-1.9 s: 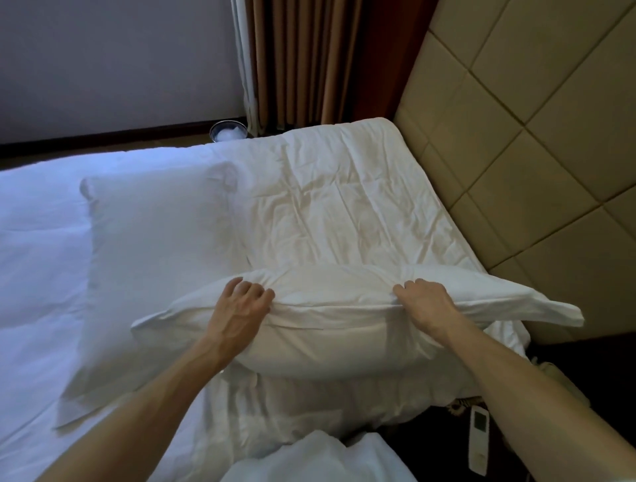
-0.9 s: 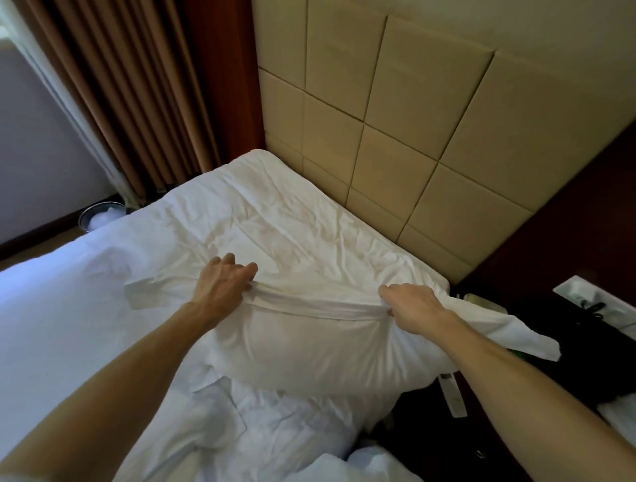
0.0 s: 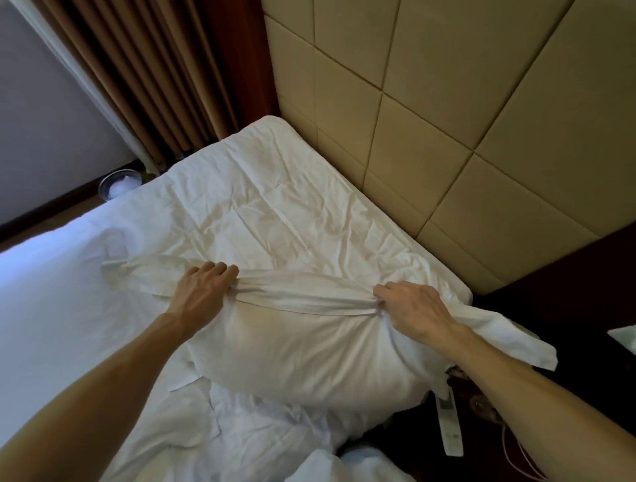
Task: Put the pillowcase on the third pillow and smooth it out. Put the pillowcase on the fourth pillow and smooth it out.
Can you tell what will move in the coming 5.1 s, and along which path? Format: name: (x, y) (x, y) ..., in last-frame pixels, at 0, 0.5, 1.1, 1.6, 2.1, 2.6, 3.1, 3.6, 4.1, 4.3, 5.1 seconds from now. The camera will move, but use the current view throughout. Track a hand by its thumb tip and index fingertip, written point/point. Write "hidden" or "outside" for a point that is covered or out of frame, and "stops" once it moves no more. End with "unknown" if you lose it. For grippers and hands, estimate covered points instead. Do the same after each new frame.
white pillow in pillowcase: (316, 343) (340, 312) (438, 254) (463, 206) (463, 202) (481, 212) (473, 225) (495, 239) (307, 294) stops
left hand: (215, 291)/(228, 283) (249, 240)/(265, 231) (355, 167)/(374, 163) (411, 143)/(430, 137) (413, 146)/(430, 142) (422, 154)/(441, 154) (421, 172)/(433, 169) (415, 190)/(428, 175) (294, 241)/(289, 220) (243, 310)/(234, 289) outside
right hand: (389, 302)/(382, 301) (415, 269)/(421, 270) (520, 247)/(526, 252) (560, 244)/(554, 237) (570, 243)/(563, 231) (592, 265)/(581, 252) (580, 271)/(571, 259) (539, 250)/(535, 231) (423, 236)/(415, 218) (371, 268)/(360, 252) (274, 412)/(270, 394)

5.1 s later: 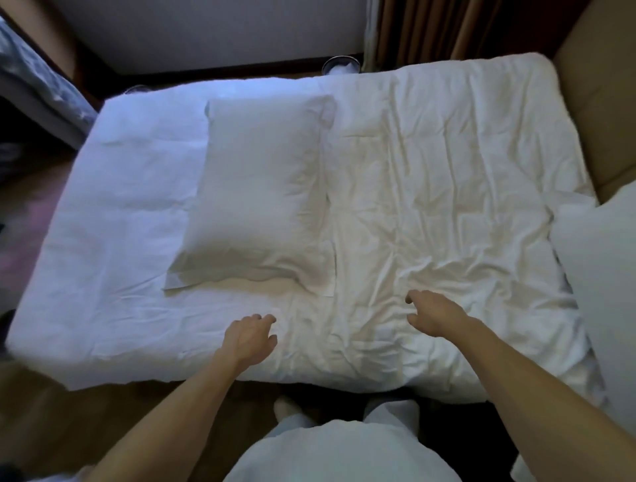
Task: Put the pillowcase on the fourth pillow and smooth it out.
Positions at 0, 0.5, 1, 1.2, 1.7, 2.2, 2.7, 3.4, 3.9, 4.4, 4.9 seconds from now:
white pillow in pillowcase: (260, 189) (260, 189) (260, 189) (260, 189) (260, 174) (255, 171) (274, 163) (310, 194) (297, 193) (302, 194) (289, 203)
left hand: (275, 331)/(273, 314) (193, 358)/(197, 344) (194, 279)/(196, 273) (199, 248)/(194, 241) (225, 210)/(205, 210) (225, 211)/(209, 221) (215, 110)/(214, 112) (257, 170)/(269, 151) (261, 142)/(272, 120) (237, 127)/(246, 127) (213, 142)/(224, 127)
right hand: (410, 312)/(408, 297) (302, 325)/(306, 308) (288, 255)/(298, 248) (281, 234)/(296, 234) (280, 198)/(313, 220) (284, 189)/(298, 192) (291, 160)/(283, 150) (302, 206)/(329, 189) (311, 182)/(313, 178) (336, 202)/(320, 176) (287, 198)/(302, 187)

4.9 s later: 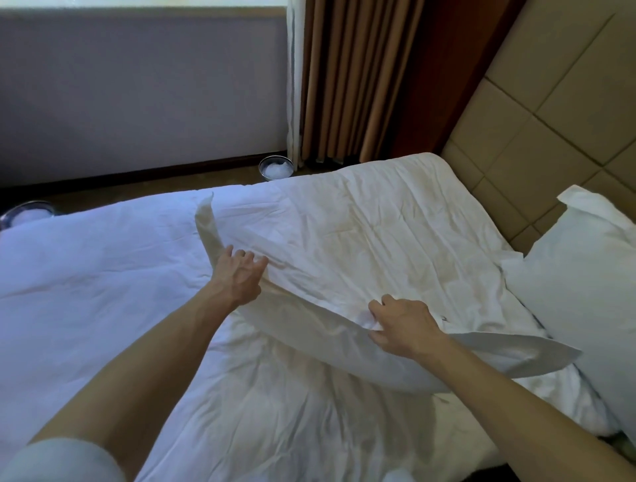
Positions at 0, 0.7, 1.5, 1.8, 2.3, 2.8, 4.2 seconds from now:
white pillow in pillowcase: (338, 323) (320, 326) (317, 321) (317, 322) (318, 317) (321, 311) (324, 319)
left hand: (255, 282)/(259, 263) (245, 266)/(233, 250) (188, 225)/(186, 225) (178, 230)/(187, 226) (160, 222)/(167, 223) (191, 229)/(176, 212) (380, 332)/(388, 321)
right hand: (371, 329)/(379, 314) (299, 291)/(285, 264) (303, 282)/(287, 267) (301, 276)/(300, 274) (314, 272)/(312, 268) (310, 263)/(314, 263) (460, 364)/(473, 341)

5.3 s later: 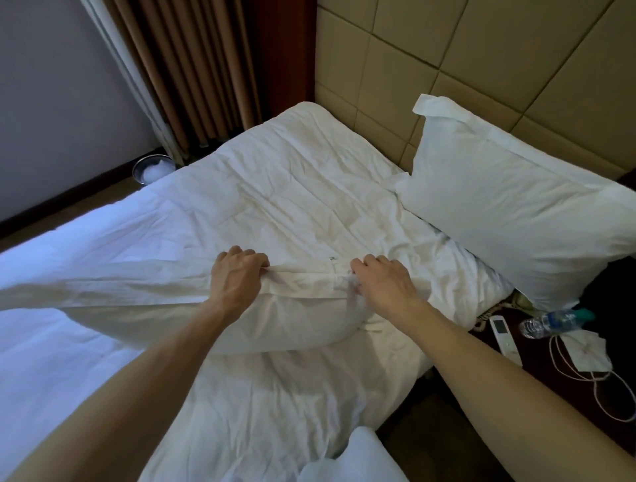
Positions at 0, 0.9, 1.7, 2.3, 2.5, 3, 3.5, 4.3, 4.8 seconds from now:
white pillow in pillowcase: (234, 308) (240, 328) (256, 311) (244, 301) (235, 280) (229, 226) (326, 169) (335, 171) (323, 119)
left hand: (256, 266)/(263, 269) (155, 335)/(153, 314) (157, 303)/(161, 292) (191, 283)/(191, 281) (188, 255)/(191, 255) (190, 186)/(190, 186) (283, 141)/(283, 141) (280, 166)/(278, 154) (282, 77)/(282, 85)
right hand: (360, 282)/(356, 269) (288, 292)/(280, 297) (287, 269)/(282, 272) (309, 291)/(292, 276) (302, 263)/(283, 243) (299, 189)/(299, 191) (371, 148)/(375, 148) (388, 155)/(387, 154) (387, 105)/(389, 109)

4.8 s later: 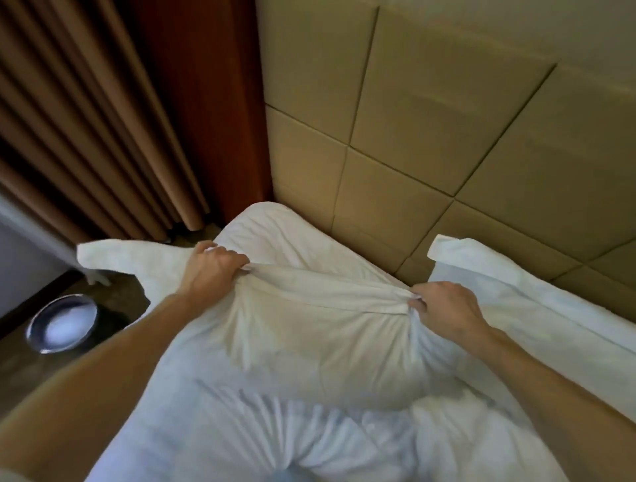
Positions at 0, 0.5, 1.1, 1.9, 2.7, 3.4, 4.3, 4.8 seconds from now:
white pillow in pillowcase: (318, 336) (338, 258) (342, 250) (325, 252) (346, 223) (365, 226) (360, 235) (360, 231)
left hand: (237, 267)/(239, 274) (281, 184)/(288, 186) (326, 253)/(295, 253) (309, 244)/(287, 267) (361, 227)/(340, 216) (350, 238)/(355, 246) (355, 236)/(331, 246) (371, 239)/(340, 268)
right hand: (413, 299)/(419, 307) (419, 241)/(420, 250) (366, 216)/(379, 226) (333, 232)/(334, 233) (366, 191)/(375, 187) (426, 211)/(426, 216) (404, 227)/(402, 224) (413, 217)/(421, 219)

